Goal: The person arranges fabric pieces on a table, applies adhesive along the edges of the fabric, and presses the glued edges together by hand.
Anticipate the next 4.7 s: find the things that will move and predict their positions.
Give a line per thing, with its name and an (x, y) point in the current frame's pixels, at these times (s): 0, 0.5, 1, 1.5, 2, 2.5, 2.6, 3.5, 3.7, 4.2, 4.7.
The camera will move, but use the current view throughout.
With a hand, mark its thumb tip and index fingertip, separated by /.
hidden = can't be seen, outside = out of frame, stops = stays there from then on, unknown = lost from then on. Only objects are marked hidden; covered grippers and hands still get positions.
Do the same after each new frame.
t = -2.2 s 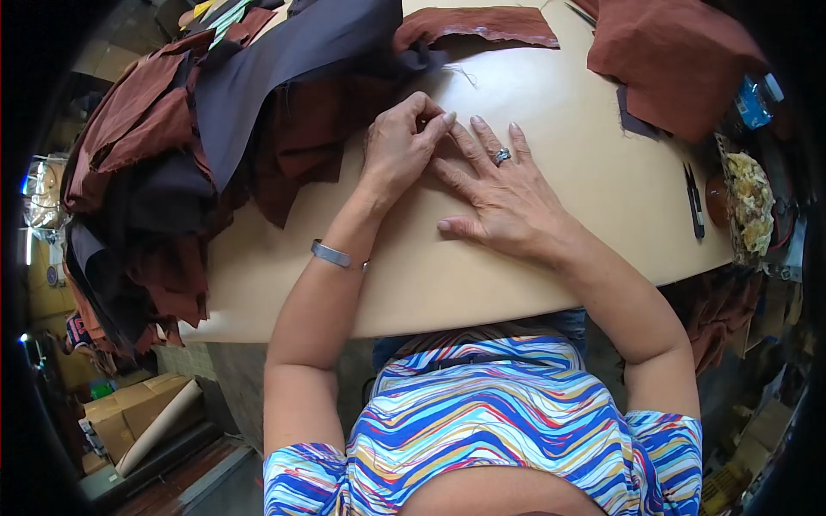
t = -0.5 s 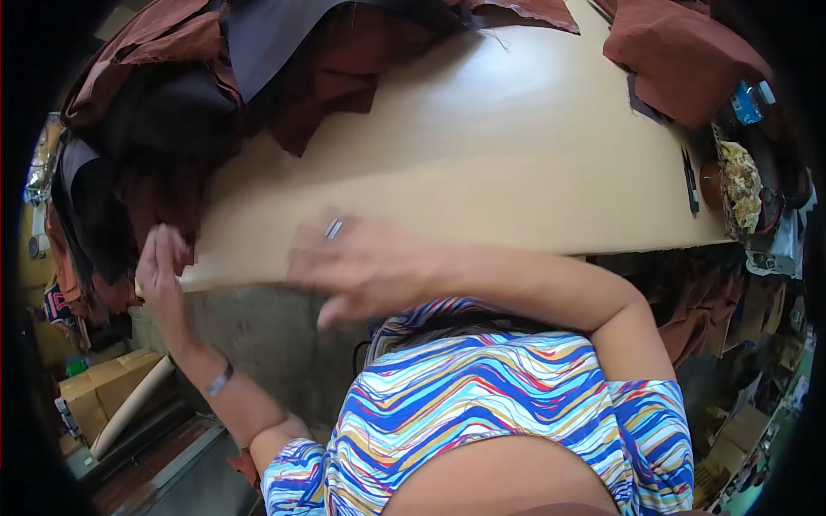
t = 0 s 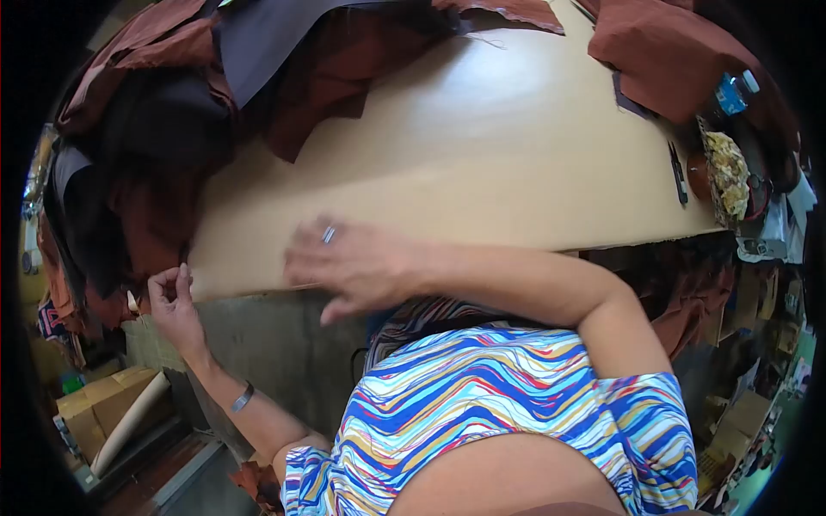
left hand: (176, 267)/(180, 276) (373, 102)/(372, 105) (456, 47)/(460, 45) (405, 30)/(441, 45) (473, 45)/(480, 56) (467, 32)/(479, 57) (481, 47)/(480, 51) (389, 32)/(413, 59) (365, 30)/(385, 68) (374, 35)/(391, 32) (438, 56)/(443, 74)
right hand: (323, 309)/(292, 267) (509, 24)/(446, 46) (506, 25)/(426, 38) (474, 56)/(421, 33) (473, 48)/(441, 28) (463, 61)/(451, 27) (465, 51)/(453, 25) (384, 88)/(403, 42) (376, 117)/(380, 62) (494, 20)/(437, 38) (518, 18)/(449, 27)

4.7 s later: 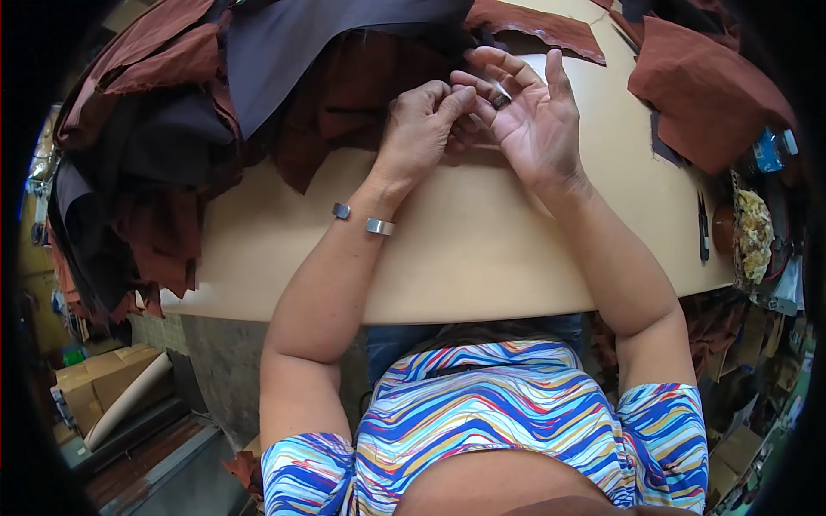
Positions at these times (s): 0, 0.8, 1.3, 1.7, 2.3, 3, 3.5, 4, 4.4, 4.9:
dark gray and rust fabric panel: (342, 45) (342, 45) (342, 45) (342, 45) (342, 45) (354, 27) (463, 62) (438, 70) (381, 59) (429, 65)
left hand: (467, 87)/(472, 108) (385, 43)/(389, 55) (386, 61)/(392, 72) (449, 101)/(453, 86) (537, 105)/(490, 32) outside (417, 55)/(426, 18) (345, 78)/(343, 55) (288, 68)/(296, 56) (333, 74)/(325, 55)
right hand: (563, 52)/(482, 53) (461, 116)/(470, 76) (417, 209)/(396, 159) (416, 202)/(381, 174) (501, 88)/(426, 82) (414, 176)/(388, 179) (408, 196)/(415, 216) (402, 199)/(415, 221) (409, 195)/(409, 218) (426, 234)/(428, 224)

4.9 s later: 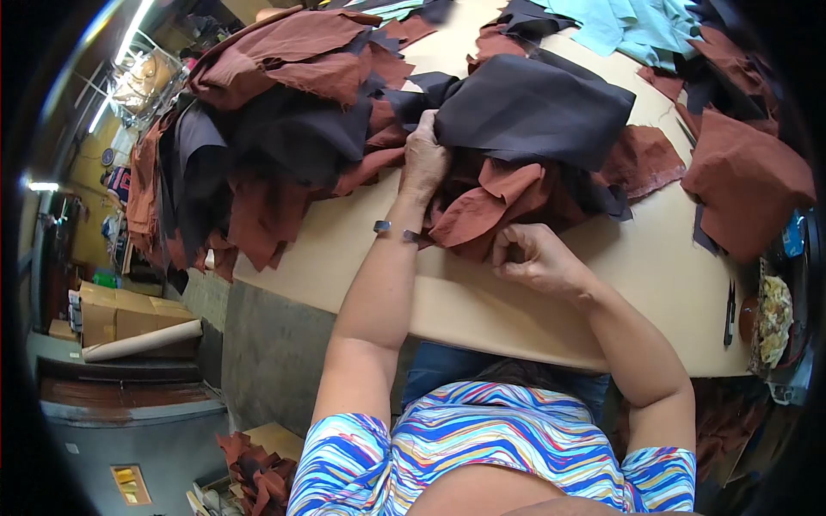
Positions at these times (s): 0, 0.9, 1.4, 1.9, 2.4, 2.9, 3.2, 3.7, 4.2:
dark gray and rust fabric panel: (523, 139) (578, 180) (582, 182) (601, 203) (612, 225) (622, 230) (612, 217) (600, 181) (206, 18)
left hand: (448, 131)/(445, 113) (524, 168)/(546, 139) (529, 164)/(531, 135) (572, 227)/(577, 159) (567, 225)/(602, 190) (592, 263)/(609, 198) (569, 222)/(577, 161) (552, 115)/(571, 124) (185, 60)/(193, 57)
right hand: (497, 275)/(500, 267) (484, 264)/(489, 273) (475, 271)/(476, 261) (475, 289)/(469, 276) (474, 305)/(463, 285) (479, 311)/(472, 299) (478, 303)/(469, 298) (483, 304)/(490, 298) (485, 286)/(487, 281)

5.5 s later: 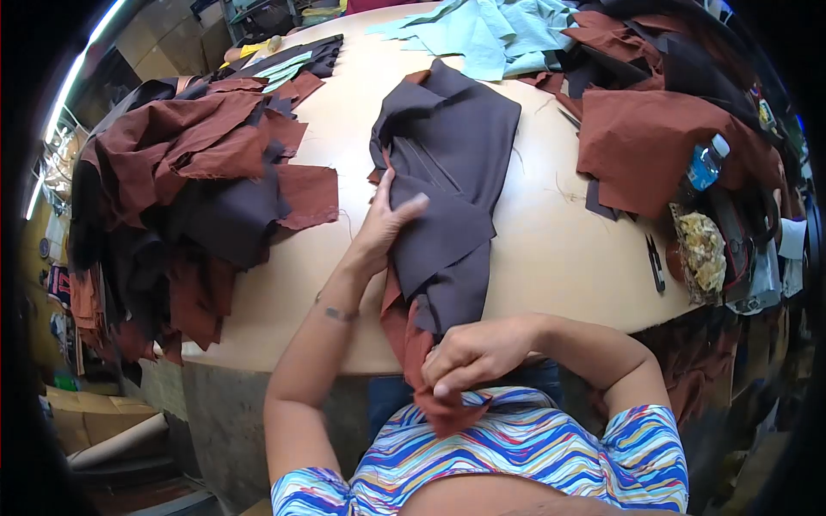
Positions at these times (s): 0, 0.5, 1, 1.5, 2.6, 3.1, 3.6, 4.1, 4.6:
dark gray and rust fabric panel: (441, 213) (454, 259) (415, 283) (404, 273) (386, 234) (365, 229) (391, 217) (384, 225) (371, 210)
left hand: (422, 197)/(398, 174) (352, 284)/(351, 239) (290, 240)/(308, 229) (258, 218)/(260, 205) (290, 236)/(284, 239) (454, 281)/(472, 240) (353, 197)/(367, 184) (447, 246)/(459, 226) (308, 184)/(331, 146)
right hand: (442, 402)/(438, 398) (533, 196)/(539, 167) (517, 267)/(502, 260) (551, 162)/(542, 158) (558, 216)/(551, 195) (527, 242)/(521, 211) (523, 236)/(512, 227) (520, 244)/(514, 233) (526, 179)/(521, 176)

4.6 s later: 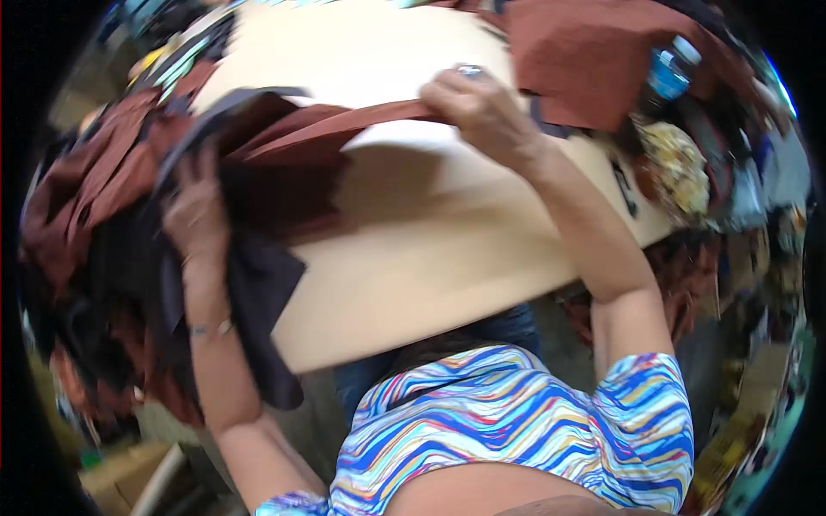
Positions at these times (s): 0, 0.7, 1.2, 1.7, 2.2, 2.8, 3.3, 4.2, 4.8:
dark gray and rust fabric panel: (258, 193) (348, 200) (303, 207) (312, 207) (351, 189) (365, 192) (340, 202) (322, 204) (332, 208)
yellowish glue-crusted block: (674, 168) (670, 161) (693, 155) (512, 84) (480, 90) stops
black thread snips: (623, 187) (623, 187) (623, 187) (623, 187) (623, 187) (623, 187) (623, 187) (623, 187) (613, 170)
left hand: (198, 185)/(209, 135) (352, 263)/(339, 221) (345, 261)/(374, 221) (342, 260)/(380, 222) (337, 254)/(381, 220) (358, 268)/(395, 233) (374, 250)/(387, 215) (338, 216)/(336, 198) (380, 240)/(398, 214)
right hand: (436, 106)/(428, 104) (668, 158)/(697, 135) (696, 162)/(736, 146) (514, 100)/(537, 38) (482, 62)/(496, 18) (655, 195)/(666, 164) (666, 196)/(686, 180) (515, 155)/(510, 100) (617, 186)/(627, 141)

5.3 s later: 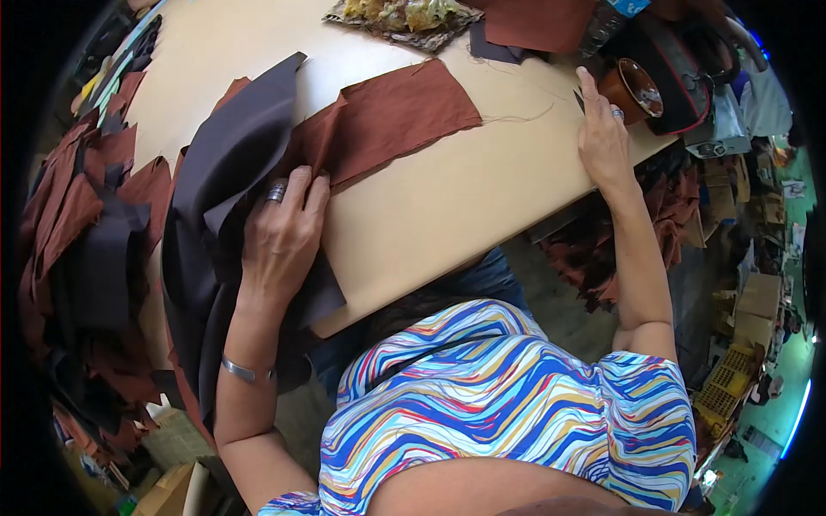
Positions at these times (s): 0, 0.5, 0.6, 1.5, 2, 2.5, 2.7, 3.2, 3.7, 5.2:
dark gray and rust fabric panel: (258, 174) (258, 174) (257, 174) (258, 169) (253, 170) (251, 170) (252, 170) (253, 167) (245, 167) (282, 172)
black thread snips: (580, 101) (533, 119) (519, 126) (505, 129) (557, 102) (502, 131) (498, 126) (493, 116) (570, 107) (570, 107)
left hand: (312, 202)/(319, 178) (312, 198)/(318, 177) (312, 198)/(318, 177) (308, 206)/(315, 186) (318, 201)/(315, 185) (314, 194)/(311, 186) (314, 191)/(312, 185) (310, 191)/(310, 183) (303, 183)/(301, 177) (318, 229)/(351, 179)
right hand: (589, 120)/(583, 69) (525, 132)/(521, 64) (515, 137)/(506, 72) (521, 140)/(486, 73) (566, 111)/(551, 51) (517, 136)/(479, 75) (512, 133)/(476, 72) (500, 124)/(471, 65) (457, 134)/(417, 79) (506, 120)/(471, 87)

